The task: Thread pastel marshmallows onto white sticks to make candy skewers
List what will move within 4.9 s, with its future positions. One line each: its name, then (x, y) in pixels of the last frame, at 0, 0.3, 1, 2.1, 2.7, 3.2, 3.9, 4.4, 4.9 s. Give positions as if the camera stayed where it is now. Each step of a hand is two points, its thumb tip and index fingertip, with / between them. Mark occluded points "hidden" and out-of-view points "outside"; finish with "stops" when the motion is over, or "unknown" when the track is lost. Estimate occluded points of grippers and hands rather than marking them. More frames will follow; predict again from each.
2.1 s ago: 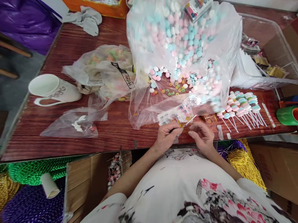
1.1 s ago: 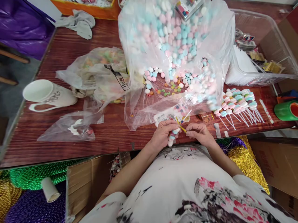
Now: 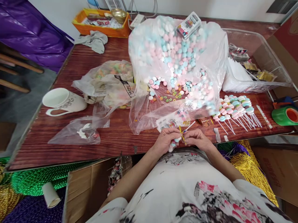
wrapped marshmallow skewer: (175, 142) (175, 143) (175, 140) (178, 139) (169, 156) (181, 115) (169, 119) (158, 140) hidden
gold twist tie: (182, 134) (181, 135) (180, 132) (185, 131) (185, 157) hidden hidden hidden hidden
left hand: (182, 135)/(181, 135) (182, 137)/(182, 138) (181, 136)/(181, 138) (187, 136)/(186, 138) (183, 160)/(183, 158) (186, 143)/(186, 144) (169, 124)/(173, 115) (159, 141)/(163, 136) unknown
right hand: (185, 142)/(185, 143) (186, 142)/(187, 142) (204, 126)/(204, 129) (188, 135)/(188, 138) (186, 155)/(186, 156) (184, 116)/(185, 121) (172, 122)/(174, 125) (160, 140)/(165, 139) (167, 142)/(166, 144)

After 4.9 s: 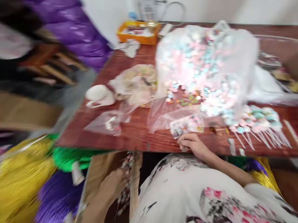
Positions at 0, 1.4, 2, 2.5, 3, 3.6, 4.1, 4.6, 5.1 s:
pastel marshmallow skewer: hidden (244, 125) (248, 143) (239, 138) (220, 133) (213, 139) (204, 136) (200, 139) (200, 140)
clear printed candy sleeve: hidden hidden (193, 122) (196, 128) (195, 130) (195, 135) (192, 135) (190, 138) (194, 142)
right hand: (181, 143)/(180, 145) (254, 126)/(252, 125) (275, 145)/(264, 146) (285, 142)/(271, 145) (254, 132)/(246, 137) (241, 142)/(234, 144) (230, 145)/(223, 143) (226, 142)/(221, 143) (218, 134)/(217, 140)

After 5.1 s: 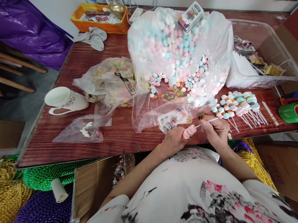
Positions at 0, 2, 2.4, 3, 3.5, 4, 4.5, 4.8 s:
pastel marshmallow skewer: (188, 133) (179, 134) (184, 129) (177, 127) (178, 132) (181, 140) (171, 148) (173, 144)
clear printed candy sleeve: (183, 136) (178, 135) (184, 130) (177, 127) (178, 132) (181, 140) (171, 148) (173, 144)
left hand: (188, 138)/(184, 137) (189, 138)/(183, 137) (186, 135)/(187, 128) (178, 123)/(179, 124) (177, 126)/(179, 127) (183, 130)/(183, 136) (183, 136)/(177, 141) (182, 140)/(177, 146)
right hand: (202, 124)/(202, 130) (182, 131)/(182, 136) (190, 123)/(189, 128) (187, 128)/(186, 122) (182, 130)/(183, 129) (187, 128)/(184, 129) (187, 133)/(181, 133) (183, 135)/(182, 136)

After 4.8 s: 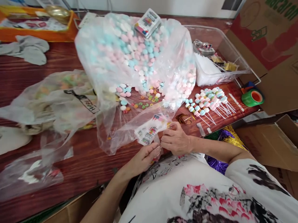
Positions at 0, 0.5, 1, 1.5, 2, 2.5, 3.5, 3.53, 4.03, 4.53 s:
pastel marshmallow skewer: (155, 157) (157, 160) (158, 151) (153, 151) (162, 144) (158, 147) (159, 144) (159, 144) (151, 161) (149, 145)
clear printed candy sleeve: (155, 157) (157, 160) (158, 151) (153, 151) (162, 144) (158, 147) (159, 144) (159, 144) (151, 161) (149, 145)
gold twist tie: hidden hidden hidden hidden hidden (158, 136) (167, 138) (167, 137) (167, 147) (159, 151)
left hand: (163, 150)/(161, 157) (169, 147)/(165, 156) (166, 144)/(168, 146) (157, 144)/(159, 141) (167, 134)/(169, 136) (161, 140)/(164, 142) (168, 139)/(167, 146) (169, 140)/(167, 146) (167, 158)/(165, 157) (149, 151)/(145, 150)
right hand: (166, 143)/(165, 145) (173, 148)/(167, 147) (179, 131)/(178, 132) (189, 116)/(187, 118) (170, 135)/(162, 133) (164, 137)/(156, 137) (169, 141)/(171, 142) (169, 142)/(172, 143) (174, 156)/(171, 156) (164, 147)/(165, 149)

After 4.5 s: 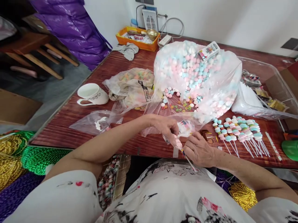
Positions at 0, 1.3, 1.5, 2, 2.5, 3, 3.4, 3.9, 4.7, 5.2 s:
pastel marshmallow skewer: hidden hidden hidden (231, 130) (223, 144) (220, 146) (220, 147) (227, 146) (198, 142) (193, 145)
clear printed candy sleeve: hidden hidden hidden hidden hidden (181, 131) (181, 131) (182, 131) (185, 139) (184, 148)
right hand: (186, 149)/(185, 151) (229, 137)/(223, 133) (245, 140)/(242, 137) (231, 132)/(227, 127) (236, 143)/(231, 146) (228, 148)/(224, 147) (229, 151)/(226, 149) (252, 154)/(251, 152) (216, 146)/(212, 145) (207, 140)/(204, 144)

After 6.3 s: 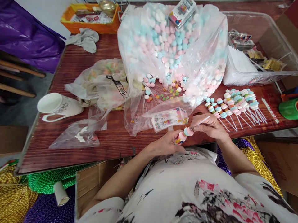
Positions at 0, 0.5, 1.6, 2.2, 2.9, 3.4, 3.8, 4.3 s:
pastel marshmallow skewer: (183, 136) (180, 133) (181, 138) (177, 137) (171, 141) (174, 145) (175, 140) (177, 143)
clear printed candy sleeve: (177, 140) (176, 136) (176, 142) (174, 139) (166, 139) (171, 143) (171, 139) (172, 143)
left hand: (188, 153)/(185, 143) (186, 138)/(185, 124) (187, 157)/(185, 150) (187, 144)/(182, 136) (166, 144)/(168, 149) (171, 150)/(173, 154) (175, 148)/(175, 138) (173, 139)/(172, 141)
right hand: (194, 130)/(192, 132) (189, 128)/(189, 132) (192, 131)/(190, 135) (184, 131)/(183, 136) (185, 150)/(177, 150) (186, 158)/(176, 158) (192, 150)/(181, 149) (191, 148)/(186, 148)

